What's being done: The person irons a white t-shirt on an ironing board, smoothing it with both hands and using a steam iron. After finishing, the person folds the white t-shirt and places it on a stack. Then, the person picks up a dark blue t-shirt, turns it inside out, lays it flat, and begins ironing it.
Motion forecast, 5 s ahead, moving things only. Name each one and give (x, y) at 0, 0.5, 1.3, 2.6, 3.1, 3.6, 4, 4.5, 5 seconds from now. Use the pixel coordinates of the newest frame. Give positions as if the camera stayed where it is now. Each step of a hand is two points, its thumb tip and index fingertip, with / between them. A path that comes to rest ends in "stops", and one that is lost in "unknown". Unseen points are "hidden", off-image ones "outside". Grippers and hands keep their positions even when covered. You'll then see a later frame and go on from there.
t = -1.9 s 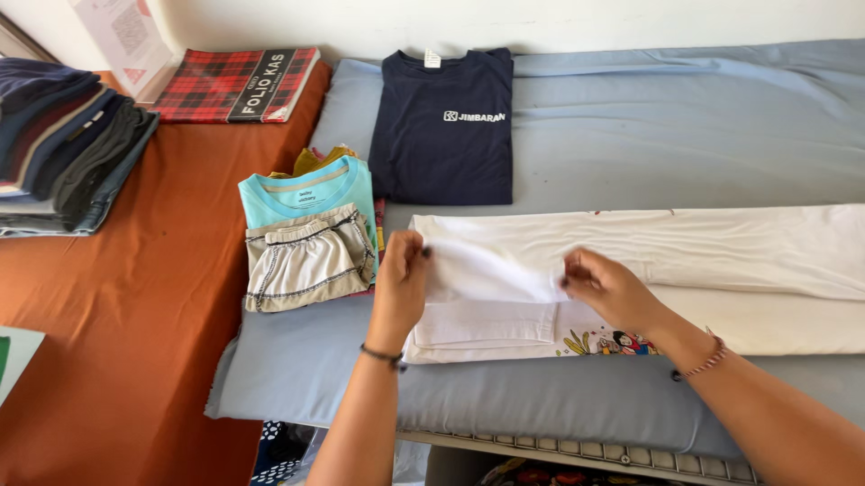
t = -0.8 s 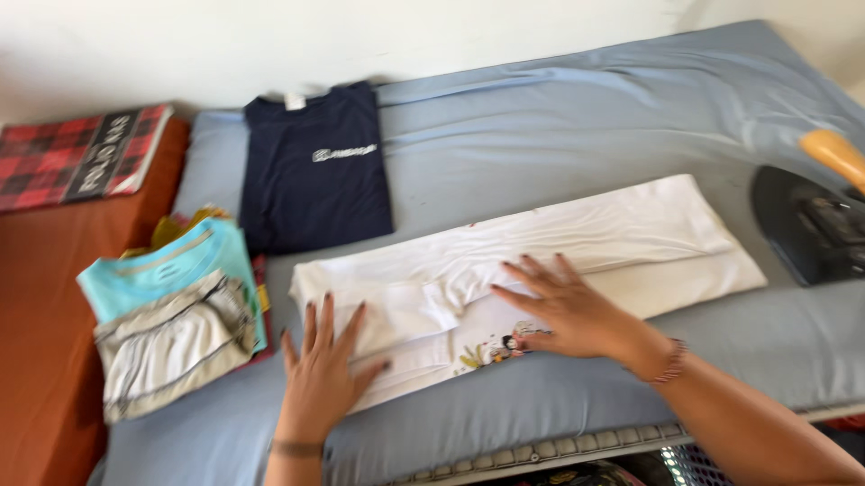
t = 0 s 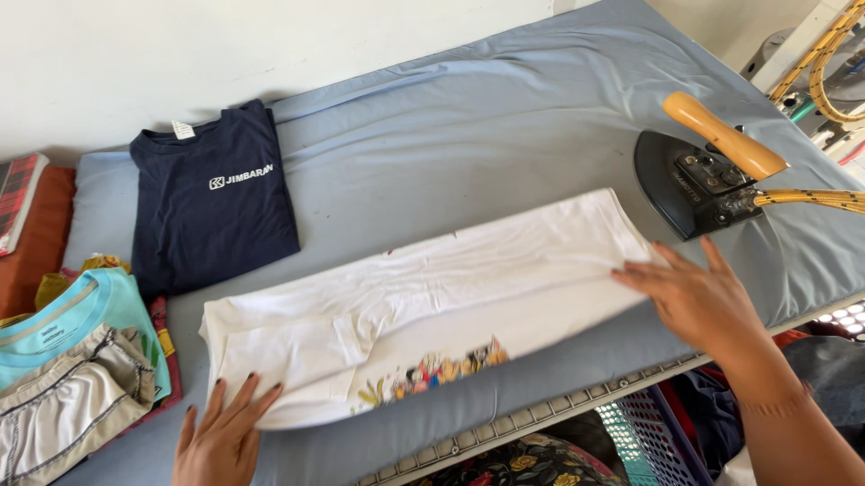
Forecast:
white printed t-shirt: (439, 311) (448, 328) (454, 322) stops
black steam iron with wooden handle: (703, 173) (703, 173) (713, 174) (627, 265) (587, 262) (556, 257) (538, 249) (538, 261) (524, 262)
left hand: (250, 426)/(276, 382) (481, 276)/(482, 244) (495, 301)/(467, 237) (494, 297)/(457, 238) (493, 296)/(455, 238) (493, 299)/(455, 238) (489, 300)/(457, 253) (496, 321)/(496, 322) (472, 319)/(474, 324)
right hand: (654, 287)/(617, 273) (498, 322)/(491, 251) (720, 153)/(752, 119) (642, 253)/(633, 213) (594, 253)/(589, 221) (557, 247)/(547, 211) (535, 230)/(538, 199) (538, 249)/(531, 220) (529, 256)/(517, 227)

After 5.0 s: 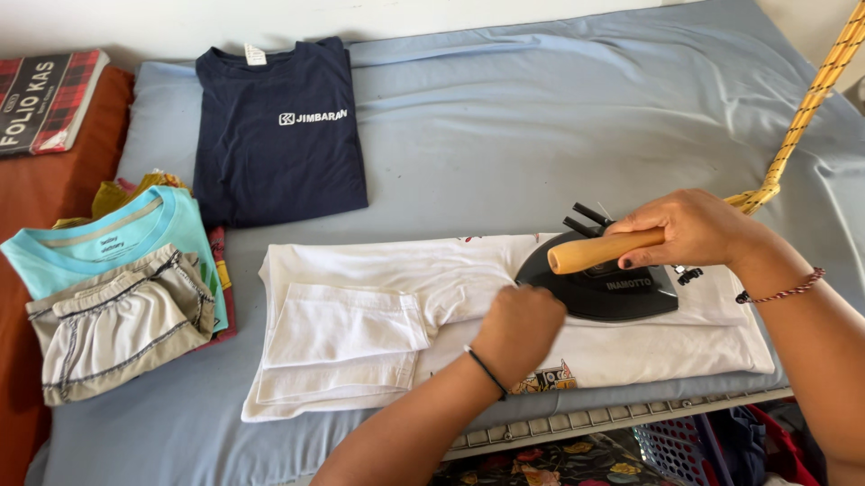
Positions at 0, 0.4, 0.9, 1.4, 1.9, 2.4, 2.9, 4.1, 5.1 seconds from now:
white printed t-shirt: (503, 321) (503, 321) (503, 321) (503, 321) (503, 321) (503, 321) (503, 321) (494, 313) (487, 306)
black steam iron with wooden handle: (601, 273) (587, 255) (571, 267) (563, 274) (535, 280) (487, 277) (642, 265) (552, 251) (341, 241)
left hand: (539, 322)/(540, 327) (479, 320)/(484, 320) (481, 311)/(480, 314) (342, 244)/(343, 245) (340, 241)/(342, 244) (340, 243)/(340, 244) (337, 246)/(340, 245) (298, 237)/(281, 232) (272, 241)/(270, 233)
right hand: (622, 269)/(611, 236) (600, 238)/(606, 207) (584, 247)/(585, 220) (574, 257)/(571, 225) (555, 271)/(542, 240) (499, 270)/(489, 237) (646, 244)/(663, 217) (568, 237)/(570, 202) (332, 227)/(332, 192)

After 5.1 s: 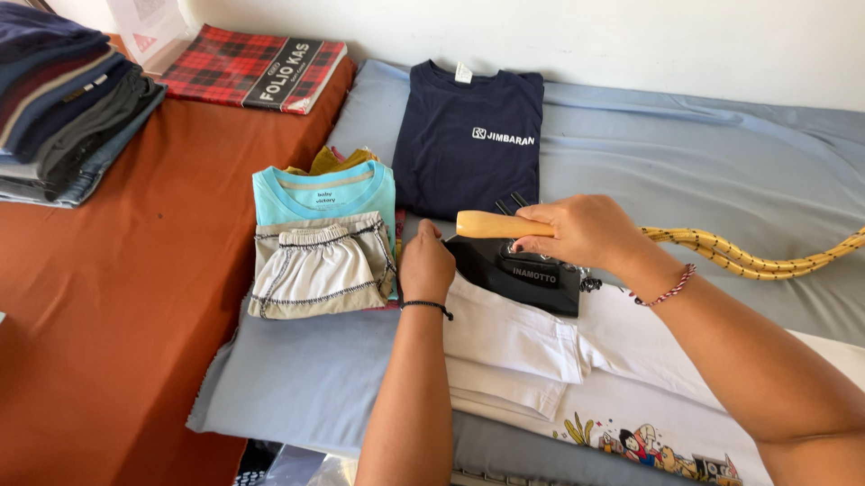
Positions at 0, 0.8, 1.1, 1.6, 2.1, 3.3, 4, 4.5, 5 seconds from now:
white printed t-shirt: (635, 371) (643, 383) (638, 384) (638, 383) (638, 391) (651, 392) stops
black steam iron with wooden handle: (518, 263) (611, 303) (544, 280) (554, 286) (723, 383) (625, 381) (483, 297) (555, 304) (741, 377)
left hand: (435, 242)/(435, 235) (436, 236)/(438, 233) (437, 237)/(438, 234) (438, 238)/(440, 234) (437, 239)/(441, 235) (479, 384)/(469, 348) (472, 381)/(458, 346) stops
right hand: (517, 249)/(521, 217) (629, 292)/(625, 260) (552, 268)/(544, 238) (556, 277)/(555, 245) (752, 385)/(733, 336) (649, 374)/(655, 317) (484, 270)/(496, 237) (565, 284)/(564, 256) (759, 366)/(770, 331)

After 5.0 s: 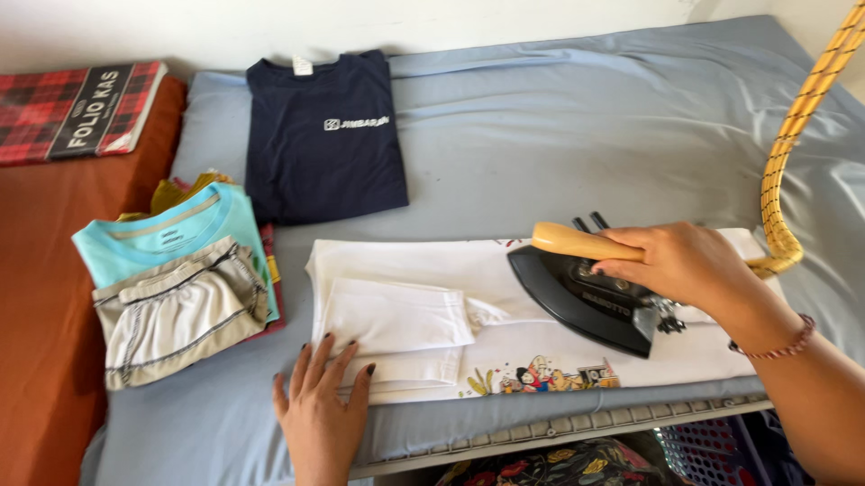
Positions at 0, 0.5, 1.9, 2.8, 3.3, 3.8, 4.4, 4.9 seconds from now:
white printed t-shirt: (543, 319) (543, 319) (543, 319) (543, 321) (591, 320) (651, 339) (527, 316) (497, 322)
black steam iron with wooden handle: (589, 289) (774, 283) (797, 249) outside stops
left hand: (368, 370)/(352, 346) (493, 322)/(477, 279) (483, 332)/(467, 294) (485, 333)/(477, 290) (511, 331)/(494, 289) (563, 332)/(539, 268) (375, 235)/(415, 238) (421, 282)/(414, 244)
right hand: (600, 275)/(606, 241) (760, 275)/(789, 253) (770, 245)/(797, 221) (749, 298)/(785, 295) (716, 269)/(738, 251) (783, 253)/(798, 210) (501, 241)/(495, 179) (542, 382)/(510, 302)

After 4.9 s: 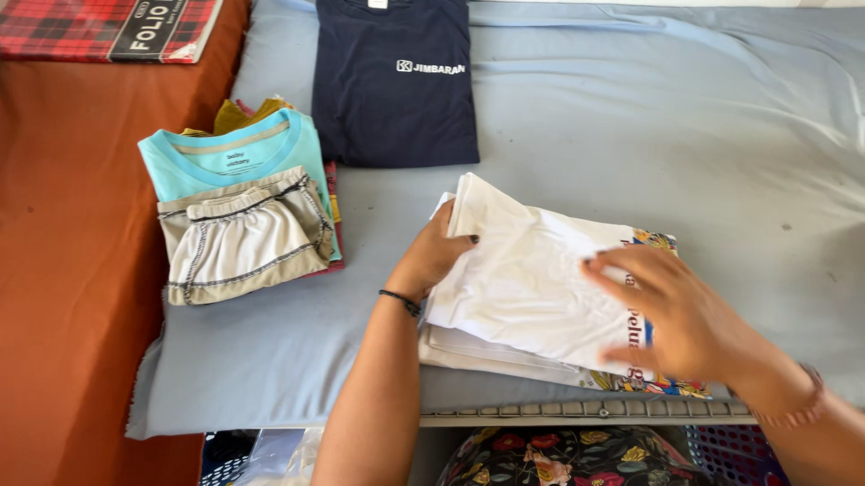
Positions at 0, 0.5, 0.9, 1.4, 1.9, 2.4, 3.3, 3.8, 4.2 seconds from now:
white printed t-shirt: (554, 290) (554, 294) (551, 296) (547, 292) (573, 295) stops
left hand: (476, 240)/(471, 201) (467, 259)/(458, 211) (460, 242)/(449, 217) (452, 241)/(431, 217) (544, 257)/(542, 212) (500, 247)/(478, 213) (475, 256)/(464, 212) (678, 396)/(698, 371) (676, 398)/(699, 377)
right hand: (600, 355)/(585, 269) (663, 393)/(652, 347) (654, 220)/(663, 216) (623, 224)/(643, 235) (600, 272)/(613, 214) (573, 293)/(587, 233) (648, 401)/(634, 342) outside outside

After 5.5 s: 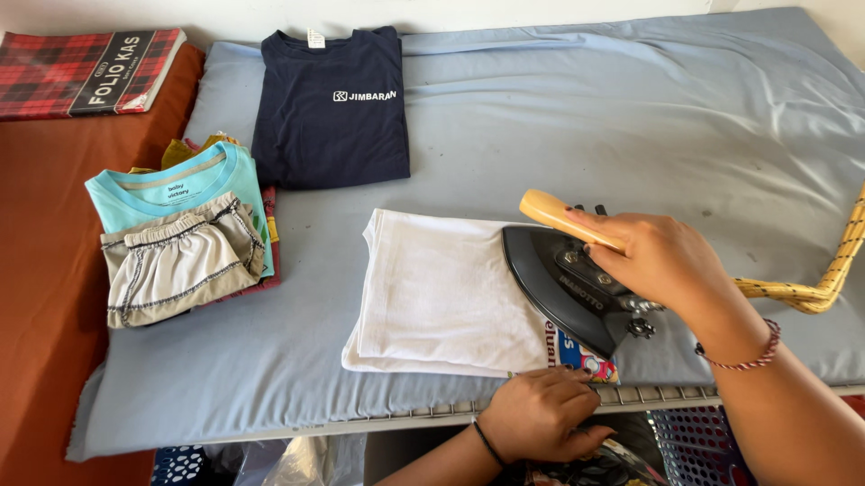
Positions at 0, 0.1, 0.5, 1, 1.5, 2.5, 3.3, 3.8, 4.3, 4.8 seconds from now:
black steam iron with wooden handle: (570, 277) (571, 280) (578, 303) (564, 286) (552, 270) (478, 245) (522, 293) (477, 260) (462, 251) (493, 315)
left hand: (605, 432)/(586, 410) (606, 436)/(588, 413) (604, 437)/(590, 418) (612, 448)/(595, 419) (407, 192)/(407, 181) (384, 209)/(379, 218) (382, 211)/(382, 216) (380, 211)/(379, 218) (382, 210)/(379, 216) (377, 226)/(363, 236)
right hand: (595, 249)/(574, 214) (591, 248)/(569, 211) (597, 274)/(570, 231) (577, 248)/(556, 212) (573, 240)/(559, 192) (505, 217)/(476, 185) (557, 281)/(517, 247) (504, 234)/(476, 197) (480, 228)/(448, 193) (515, 296)/(482, 253)

